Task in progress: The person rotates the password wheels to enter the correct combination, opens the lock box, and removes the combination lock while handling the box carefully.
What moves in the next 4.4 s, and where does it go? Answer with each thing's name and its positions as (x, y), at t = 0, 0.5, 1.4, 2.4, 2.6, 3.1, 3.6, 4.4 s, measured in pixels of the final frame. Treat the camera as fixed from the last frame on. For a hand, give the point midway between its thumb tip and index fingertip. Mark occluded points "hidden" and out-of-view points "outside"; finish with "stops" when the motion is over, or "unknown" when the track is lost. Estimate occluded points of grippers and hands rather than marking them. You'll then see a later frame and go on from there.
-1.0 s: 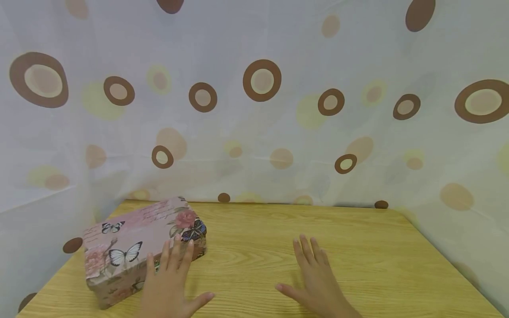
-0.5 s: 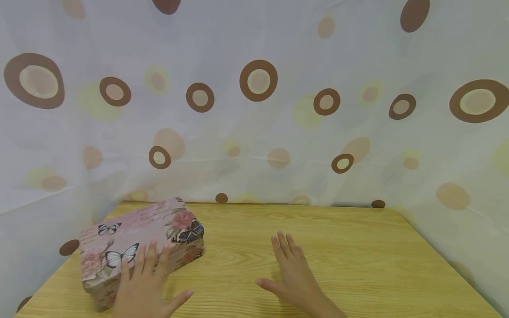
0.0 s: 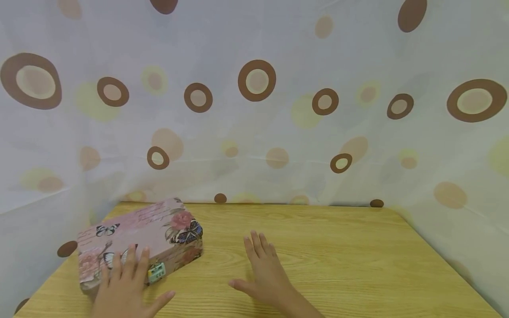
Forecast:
pink butterfly-patterned box: (139, 246) (139, 246) (139, 246) (139, 246) (139, 247) (145, 245) (155, 243) (171, 240)
small turquoise combination padlock: (157, 272) (157, 272) (157, 272) (157, 272) (157, 273) (161, 273) (169, 271) (182, 269)
left hand: (170, 263) (152, 266) (141, 273) (141, 277) (142, 278) (145, 277) (153, 274) (168, 271)
right hand: (244, 253) (224, 249) unknown

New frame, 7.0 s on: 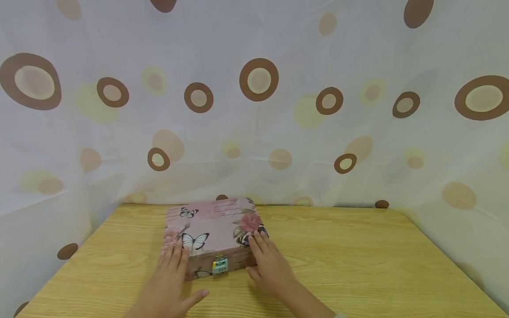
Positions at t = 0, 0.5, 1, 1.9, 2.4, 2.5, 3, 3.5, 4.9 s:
pink butterfly-patterned box: (213, 236) (221, 237) (224, 237) (237, 236) (244, 236) (246, 237) (253, 238) (259, 238) (275, 240)
small turquoise combination padlock: (220, 266) (227, 267) (230, 268) (240, 266) (247, 266) (249, 267) (256, 268) (262, 268) (277, 271)
left hand: (206, 262) (214, 263) (216, 263) (227, 261) unknown

